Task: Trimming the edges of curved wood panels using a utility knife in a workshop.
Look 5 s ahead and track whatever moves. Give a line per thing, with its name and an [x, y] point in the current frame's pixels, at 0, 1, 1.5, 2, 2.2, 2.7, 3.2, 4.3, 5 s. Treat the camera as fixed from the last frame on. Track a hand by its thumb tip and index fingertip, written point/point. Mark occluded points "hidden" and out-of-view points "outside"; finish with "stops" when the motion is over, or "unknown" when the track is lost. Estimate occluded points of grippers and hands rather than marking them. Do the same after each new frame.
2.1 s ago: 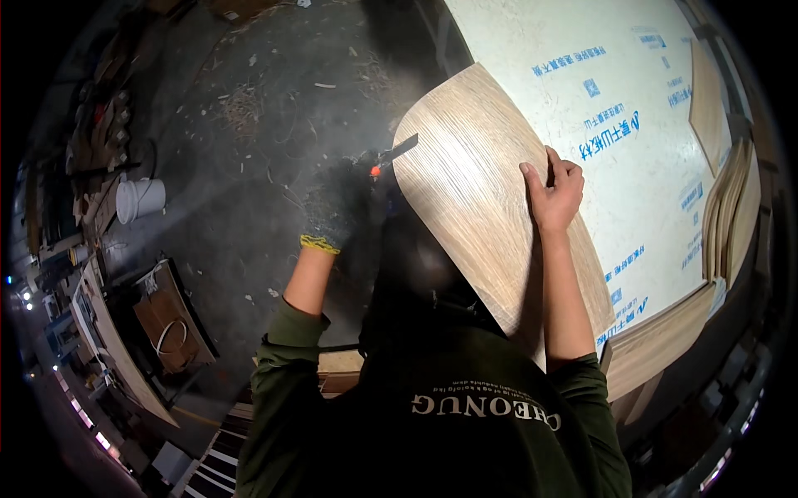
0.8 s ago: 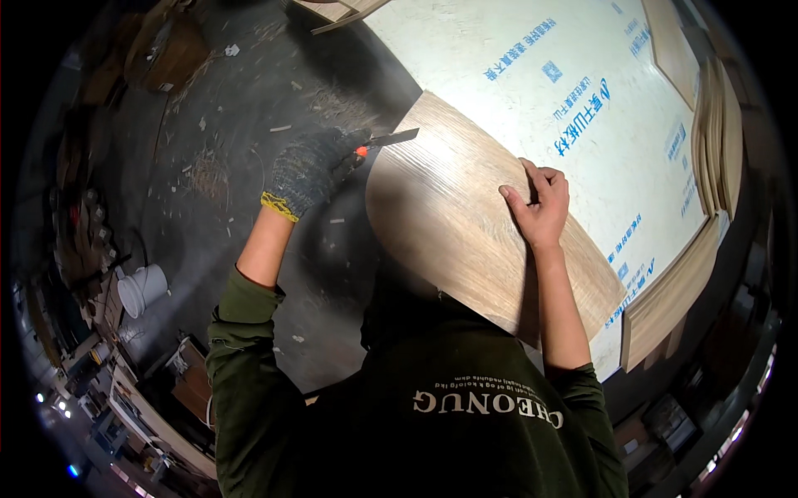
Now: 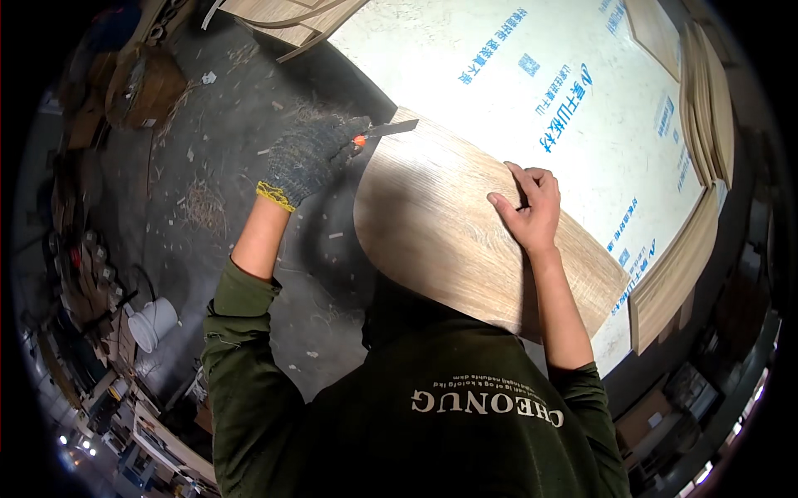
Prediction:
wood panel with a rounded corner: [480, 230] [490, 246] [515, 214] [520, 210] [490, 181] [529, 178] [520, 212] [517, 214] [517, 202]
orange utility knife: [362, 139] [324, 194] [332, 223] [339, 249] [296, 265] [297, 301] [283, 201] [338, 213] [349, 340]
left hand: [360, 145]/[358, 125] [350, 187]/[344, 187] [347, 228]/[344, 212] [360, 230]/[361, 232] [282, 223]/[301, 225] [346, 240]/[347, 231] [353, 158]/[348, 158] [372, 185]/[384, 165] [396, 303]/[401, 282]
right hand: [490, 198]/[509, 167] [472, 316]/[479, 273] [453, 254]/[477, 188] [394, 133]/[406, 130] [373, 119]/[389, 120] [498, 144]/[517, 117] [550, 163]/[568, 144] [548, 161]/[565, 143] [521, 161]/[541, 134]

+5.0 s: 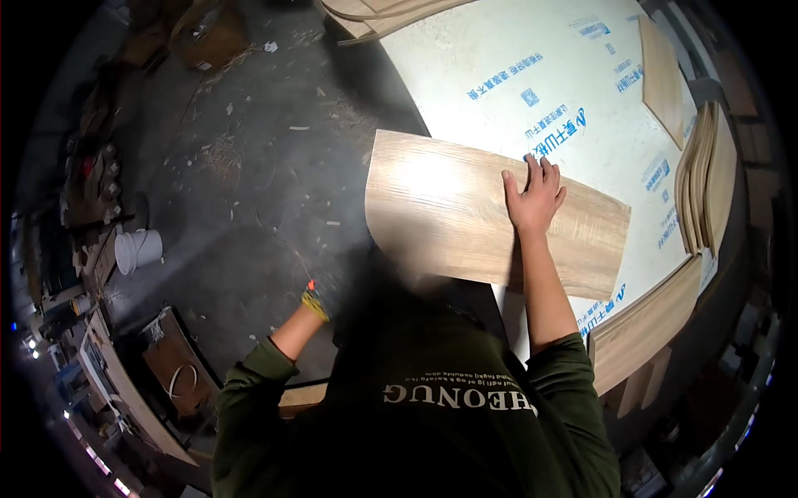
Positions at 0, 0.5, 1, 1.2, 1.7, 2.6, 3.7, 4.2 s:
wood panel with a rounded corner: [496, 212] [493, 207] [488, 204] [493, 205] [488, 206] [486, 189] [496, 183] [500, 161]
orange utility knife: [313, 288] [311, 258] [308, 161] [313, 245] hidden hidden [384, 227] [362, 339]
left hand: [366, 268]/[376, 251] [370, 240]/[392, 219] [365, 139]/[385, 120] [366, 217]/[382, 193] [374, 229]/[366, 209] [377, 127]/[376, 112] [426, 191]/[440, 169] [357, 295]/[361, 276]
right hand: [507, 176]/[531, 159] [501, 174]/[521, 151] [499, 172]/[517, 150] [502, 173]/[521, 150] [500, 173]/[517, 151] [546, 219]/[574, 206] [533, 234]/[561, 212] [413, 135]/[414, 89]

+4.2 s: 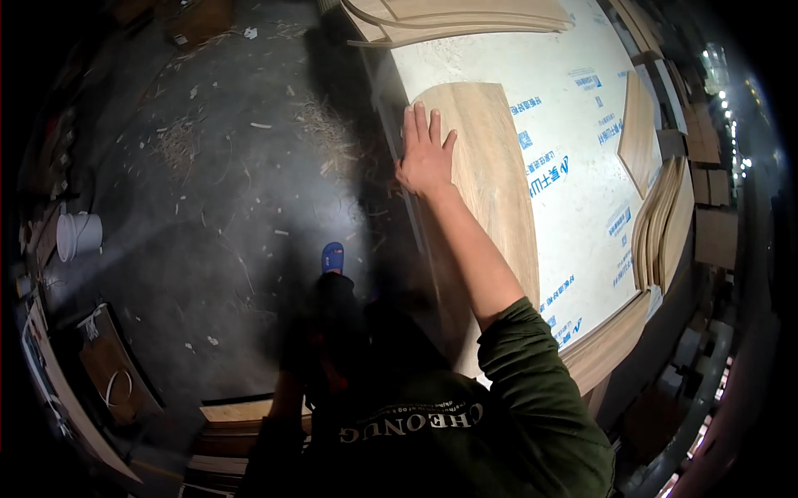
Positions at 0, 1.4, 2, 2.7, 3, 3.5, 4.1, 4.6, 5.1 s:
wood panel with a rounded corner: [486, 199] [465, 222] [474, 264] [479, 265] [475, 259] [475, 260] [479, 257] [487, 258] [471, 237]
orange utility knife: [329, 370] [388, 276] [405, 269] [410, 341] [397, 345] [405, 360] [414, 375] [365, 393] [362, 282]
left hand: [324, 324]/[328, 303] [416, 265]/[431, 243] [415, 263]/[434, 246] [409, 353]/[417, 339] [426, 328]/[436, 310] [429, 301]/[439, 282] [421, 343]/[426, 337] [369, 366]/[374, 369] [414, 259]/[434, 242]
right hand: [402, 159]/[413, 111] [508, 323]/[537, 316] [472, 358]/[511, 318] [474, 353]/[513, 318] [475, 351]/[516, 316] [475, 353]/[514, 319] [467, 356]/[514, 318] [432, 327]/[427, 298] [488, 336]/[513, 313]

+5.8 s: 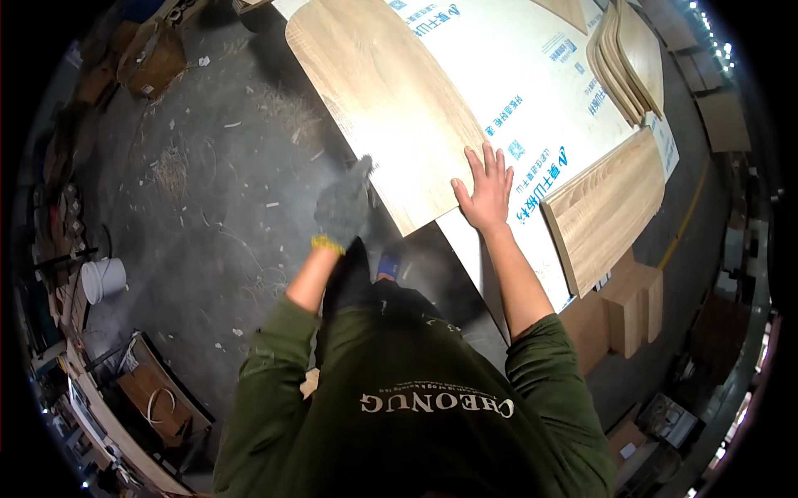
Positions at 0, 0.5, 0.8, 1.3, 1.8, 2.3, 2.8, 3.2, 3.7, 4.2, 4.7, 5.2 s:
wood panel with a rounded corner: [390, 102] [385, 108] [387, 94] [382, 80] [382, 80] [386, 71] [401, 82] [394, 91] [409, 107] [413, 113] [410, 61] [459, 43]
orange utility knife: [360, 193] [379, 216] [390, 229] [273, 281] [238, 214] [218, 197] [216, 180] [268, 115] [277, 109] [277, 109] [256, 68] [215, 163]
left hand: [363, 184]/[370, 159] [409, 273]/[410, 259] [385, 188]/[385, 188] [250, 253]/[250, 252] [222, 182]/[229, 179] [208, 169]/[216, 164] [222, 162]/[224, 161] [282, 94]/[283, 99] [294, 81]/[294, 84] [294, 80]/[292, 83] [274, 38]/[280, 37] [220, 138]/[222, 138]
right hand: [453, 181]/[469, 151] [460, 177]/[473, 146] [441, 187]/[474, 150] [358, 150]/[345, 111] [364, 135]/[350, 100] [297, 82]/[300, 45] [308, 41]/[339, 16] [340, 145]/[367, 111] [452, 255]/[491, 262] [413, 246]/[451, 241] [439, 136]/[441, 109] outside

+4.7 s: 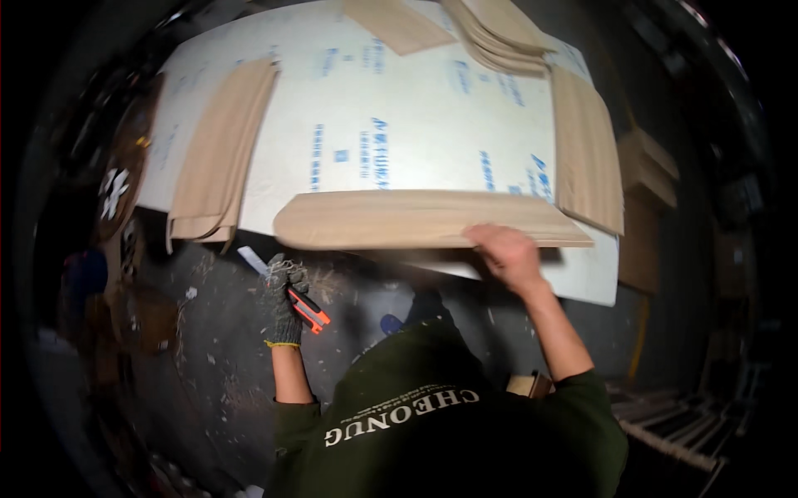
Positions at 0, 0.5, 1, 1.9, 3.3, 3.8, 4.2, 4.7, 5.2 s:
wood panel with a rounded corner: [430, 222] [437, 173] [421, 170] [417, 198] [413, 234] [427, 238] stops
orange utility knife: [294, 298] [321, 379] [316, 366] [325, 362] [398, 293] [522, 368] [526, 365] [532, 361] [538, 357]
left hand: [285, 266]/[285, 260] [306, 361]/[306, 359] [305, 345]/[305, 348] [311, 341]/[317, 342] [397, 280]/[385, 263] [525, 322]/[522, 316] [439, 297]/[428, 283] [431, 305]/[420, 288] [532, 326]/[528, 309]
right hand: [481, 247]/[471, 232] [316, 152]/[318, 144] [407, 147]/[415, 139] [509, 206]/[526, 199] [492, 233]/[494, 201] [489, 232]/[493, 202] [486, 233]/[489, 202] [488, 231]/[491, 203] [503, 231]/[499, 208]

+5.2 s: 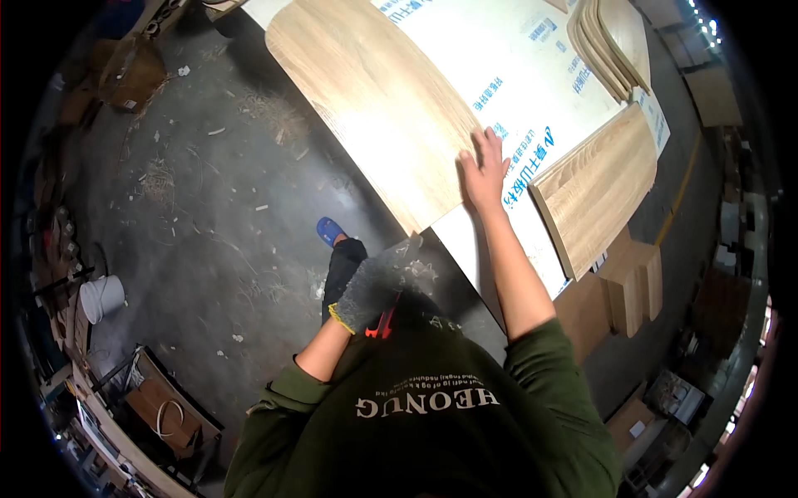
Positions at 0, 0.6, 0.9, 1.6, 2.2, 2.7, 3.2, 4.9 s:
wood panel with a rounded corner: [378, 100] [374, 99] [361, 83] [352, 76] [382, 97] [365, 76] [361, 76] [358, 78]
orange utility knife: [389, 311] [364, 301] [285, 221] [248, 103] [260, 135] [272, 161] [273, 144] hidden
left hand: [408, 273]/[420, 254] [371, 265]/[372, 250] [282, 192]/[288, 178] [252, 94]/[255, 74] [297, 112]/[302, 89] [318, 126]/[333, 111] [310, 112]/[319, 98] [308, 217]/[309, 216]
right hand: [459, 159]/[474, 137] [551, 278]/[546, 287] [402, 207]/[423, 162] [326, 133]/[313, 99] [466, 194]/[503, 181] [432, 176]/[473, 167] [432, 173]/[474, 164] [352, 172]/[379, 127]

